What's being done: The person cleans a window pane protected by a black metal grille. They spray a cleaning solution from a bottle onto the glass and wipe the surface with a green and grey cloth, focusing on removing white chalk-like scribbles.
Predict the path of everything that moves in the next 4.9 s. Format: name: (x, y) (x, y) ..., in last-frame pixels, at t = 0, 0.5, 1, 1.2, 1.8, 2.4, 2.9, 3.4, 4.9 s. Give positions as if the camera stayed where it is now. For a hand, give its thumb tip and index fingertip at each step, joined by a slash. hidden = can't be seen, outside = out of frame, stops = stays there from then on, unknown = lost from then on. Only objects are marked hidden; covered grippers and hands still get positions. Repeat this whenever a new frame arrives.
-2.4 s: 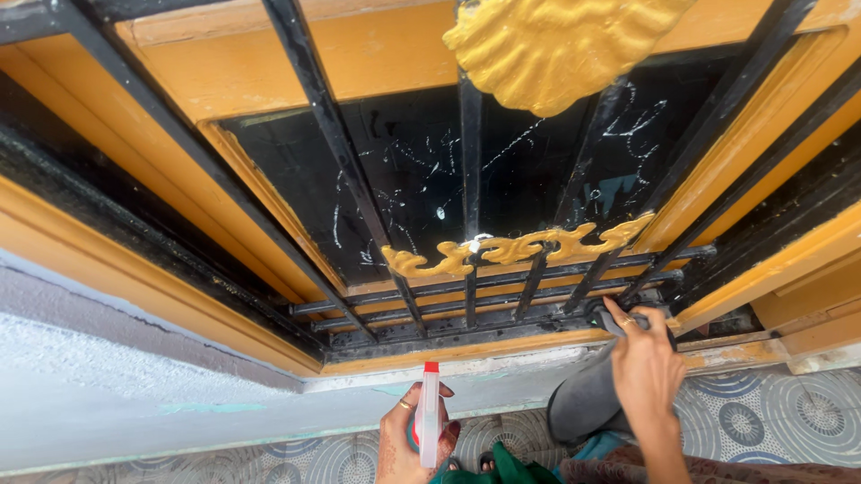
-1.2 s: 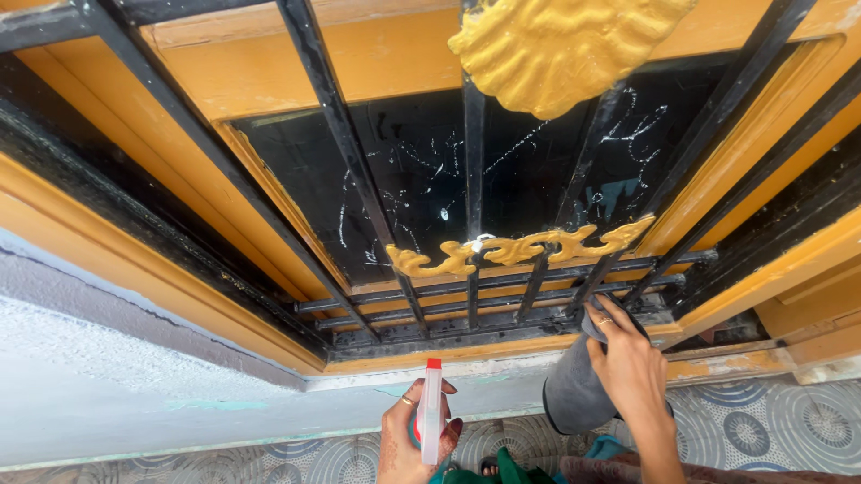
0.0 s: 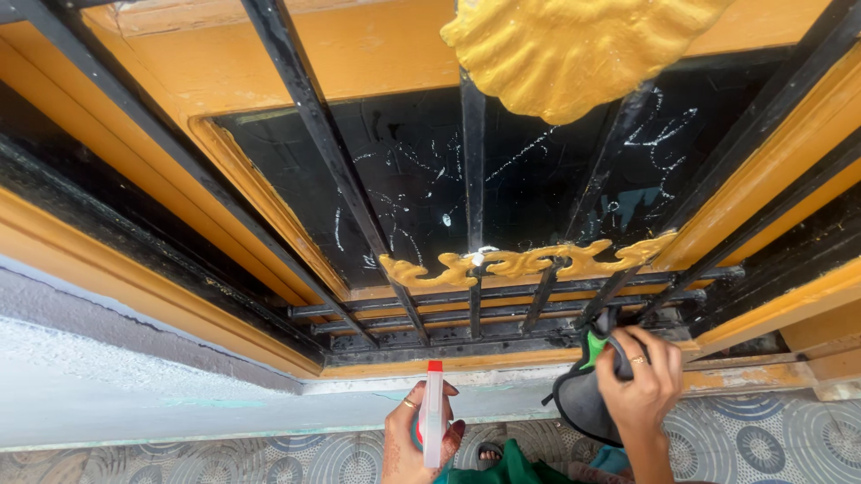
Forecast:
spray bottle with red nozzle: (432, 419) (433, 419) (435, 424) (440, 414) (442, 421) (444, 422) (444, 427) (448, 425) (469, 400)
green and grey cloth: (587, 390) (588, 383) (580, 390) (577, 382) (575, 390) (590, 400) (583, 393) (568, 392) (562, 380)
left hand: (458, 431)/(453, 398) (460, 429)/(455, 395) (459, 430)/(453, 399) (459, 423)/(458, 397) (470, 429)/(463, 399) (473, 433)/(467, 399) (472, 440)/(468, 402) (476, 436)/(472, 401) (490, 414)/(485, 380)
right hand: (610, 345)/(619, 331) (619, 336)/(633, 331) (585, 358)/(607, 321) (585, 358)/(607, 316) (604, 346)/(610, 329) (618, 348)/(618, 327) (613, 332)/(612, 314) (605, 339)/(607, 314) (595, 340)/(594, 316)

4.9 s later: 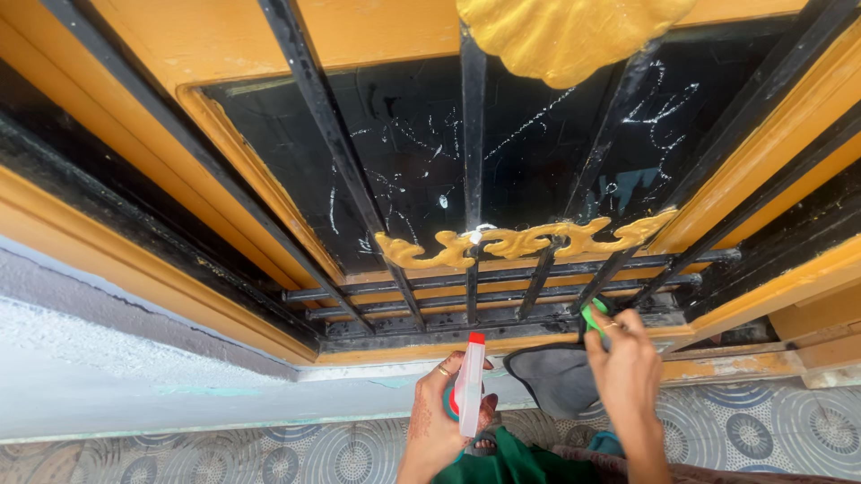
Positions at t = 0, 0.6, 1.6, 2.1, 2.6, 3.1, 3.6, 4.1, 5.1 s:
spray bottle with red nozzle: (470, 390) (459, 394) (464, 396) (449, 383) (425, 381) (400, 397) (374, 406) (373, 417) (364, 411)
green and grey cloth: (562, 371) (571, 377) (566, 376) (564, 382) (571, 377) (546, 355) (427, 362) (425, 371) (514, 315)
left hand: (491, 404)/(486, 370) (484, 406)/(478, 374) (486, 409)/(478, 374) (472, 394)/(465, 363) (449, 392)/(443, 361) (428, 401)/(424, 363) (404, 415)/(398, 376) (398, 426)/(395, 387) (396, 396)/(375, 352)
right hand: (595, 331)/(595, 307) (612, 333)/(613, 305) (598, 331)/(598, 308) (594, 335)/(594, 312) (613, 345)/(615, 316) (606, 310)/(622, 289) (451, 248)/(408, 223) (458, 256)/(413, 231) (599, 157)/(611, 99)

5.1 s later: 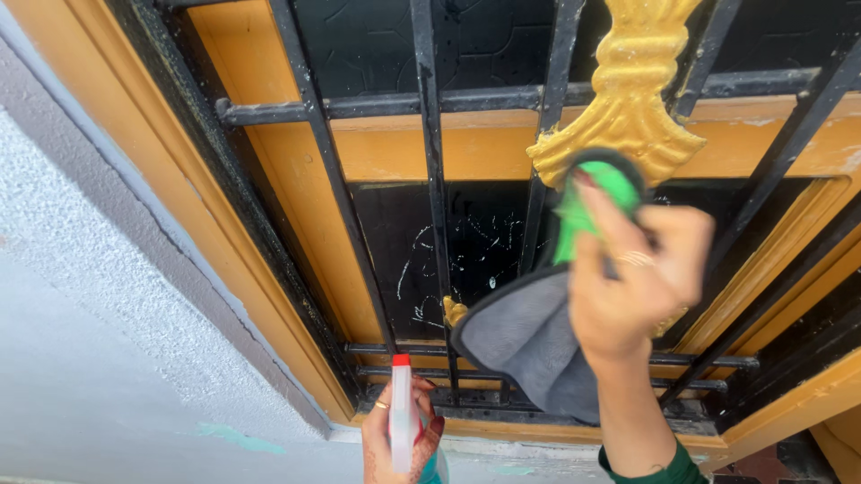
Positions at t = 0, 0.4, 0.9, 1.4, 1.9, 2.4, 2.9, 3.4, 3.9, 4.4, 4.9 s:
spray bottle with red nozzle: (410, 433) (400, 416) (403, 397) (402, 392) (403, 395) (405, 401) (402, 401) (425, 398) (428, 388) (433, 365) (429, 367)
green and grey cloth: (545, 316) (510, 333) (511, 350) (505, 352) (495, 348) (497, 341) (492, 359) (502, 387) (508, 379) (509, 359) (497, 364)
left hand: (438, 424)/(425, 385) (431, 399)/(417, 364) (422, 379)/(423, 361) (435, 393)/(423, 357) (438, 396)/(426, 360) (438, 404)/(427, 369) (439, 401)/(425, 366) (456, 401)/(446, 371) (462, 394)/(451, 359) (421, 352)/(442, 353) (413, 347)/(445, 355)
right hand: (596, 233)/(595, 199) (523, 267)/(502, 240) (520, 274)/(498, 243) (510, 285)/(492, 258) (501, 274)/(490, 248) (516, 251)/(503, 231) (509, 303)/(499, 282) (536, 342)/(529, 323) (541, 319)/(540, 316) (536, 314)/(536, 305) (516, 321)/(514, 309)

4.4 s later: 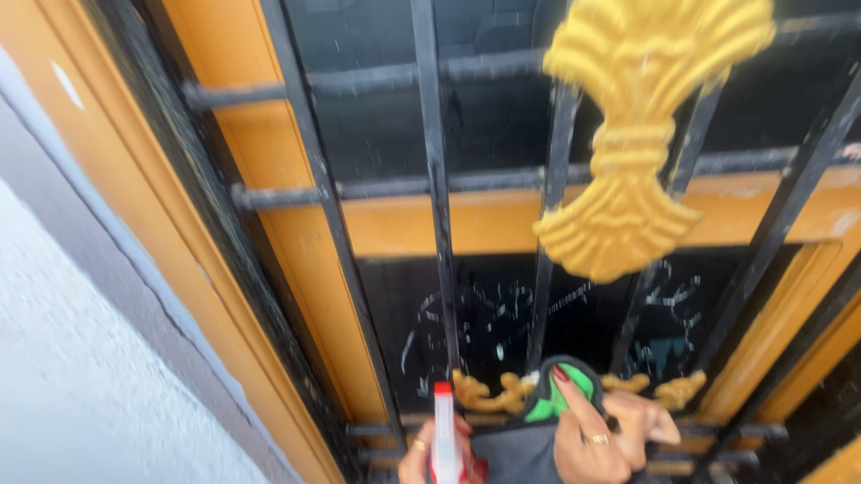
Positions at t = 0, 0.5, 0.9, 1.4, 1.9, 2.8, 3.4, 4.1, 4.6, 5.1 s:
spray bottle with red nozzle: (447, 441) (443, 444) (455, 447) (456, 455) (461, 454) outside outside outside outside outside
green and grey cloth: (531, 437) (520, 444) (523, 460) (512, 463) (522, 447) (478, 440) (432, 387) (434, 363) (447, 403) (386, 415)
left hand: (434, 426)/(456, 427) (425, 421)/(460, 429) (451, 427)/(471, 424) (487, 472)/(473, 434) (493, 468)/(477, 421) (468, 472)/(453, 443) outside/(396, 478) outside outside/(410, 480) (363, 477)/(374, 466)
right hand: (556, 386)/(556, 377) (537, 394)/(535, 383) (536, 401)/(535, 395) (517, 424)/(511, 417) (535, 383)/(539, 379) (472, 404)/(465, 387) (442, 316)/(423, 302) (436, 279)/(421, 268) (441, 329)/(427, 318) (353, 332)/(343, 307)

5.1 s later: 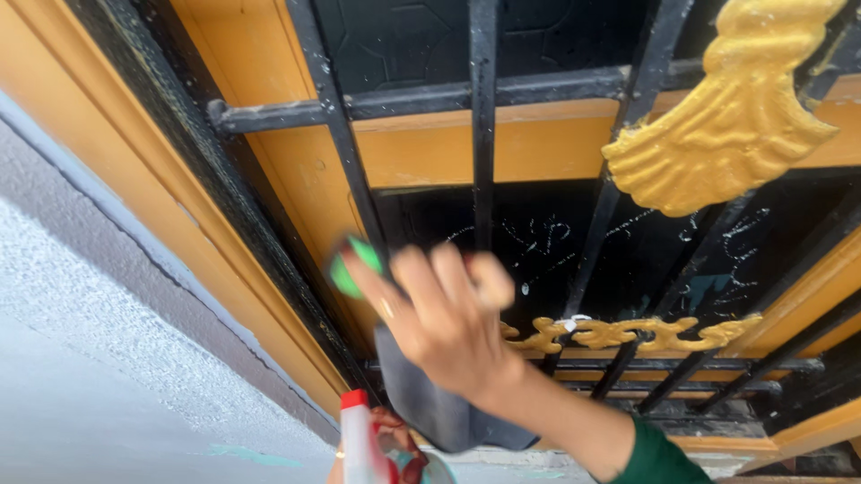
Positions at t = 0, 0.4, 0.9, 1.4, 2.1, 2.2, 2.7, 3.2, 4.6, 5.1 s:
spray bottle with red nozzle: (374, 452) (346, 449) (353, 446) (426, 444) (574, 437) (545, 427) (486, 428) (474, 417) (476, 402) (478, 403)
green and grey cloth: (410, 376) (445, 418) (400, 375) (468, 439) (648, 362) (659, 359) (696, 369) (712, 370) (658, 387) (580, 416)
left hand: (380, 412)/(390, 399) (358, 408)/(365, 394) (369, 404)/(370, 388) (433, 419)/(430, 399) (596, 451)/(597, 417) (574, 415)/(574, 411) (526, 431)/(511, 376) (498, 421)/(485, 359) (480, 394)/(467, 329) (490, 384)/(472, 332)
right hand: (362, 277)/(348, 248) (413, 349)/(382, 321) (378, 293)/(358, 262) (424, 388)/(402, 362) (696, 313)/(689, 295) (700, 283)/(694, 259) (706, 250)/(706, 235) (702, 253)/(696, 242) (685, 324)/(692, 312) (580, 338)/(575, 324)

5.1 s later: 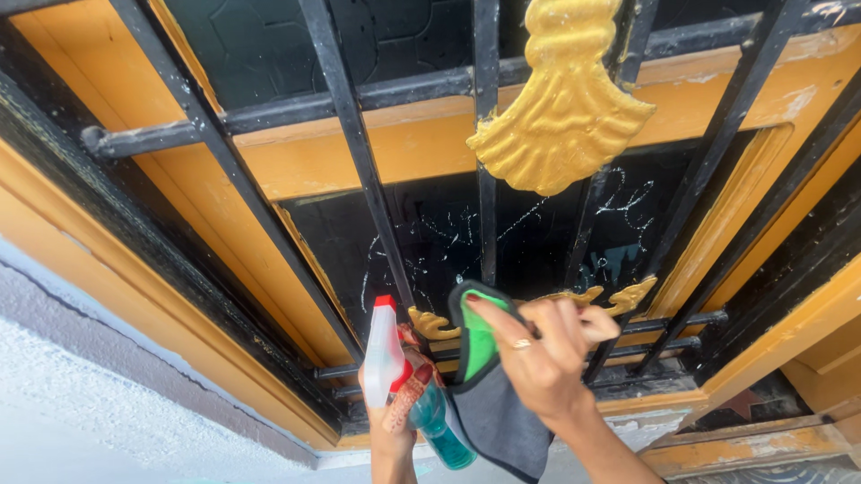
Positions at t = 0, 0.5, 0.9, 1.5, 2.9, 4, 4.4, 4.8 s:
green and grey cloth: (492, 387) (499, 383) (513, 381) (506, 384) (531, 388) (509, 390) (495, 397) (494, 408)
right hand: (491, 318)/(478, 305) (522, 321)/(512, 306) (537, 311)/(534, 295) (516, 320)/(515, 298) (564, 320)/(554, 318) (534, 322)/(528, 321) (508, 345)/(513, 335) (497, 367)/(501, 353)

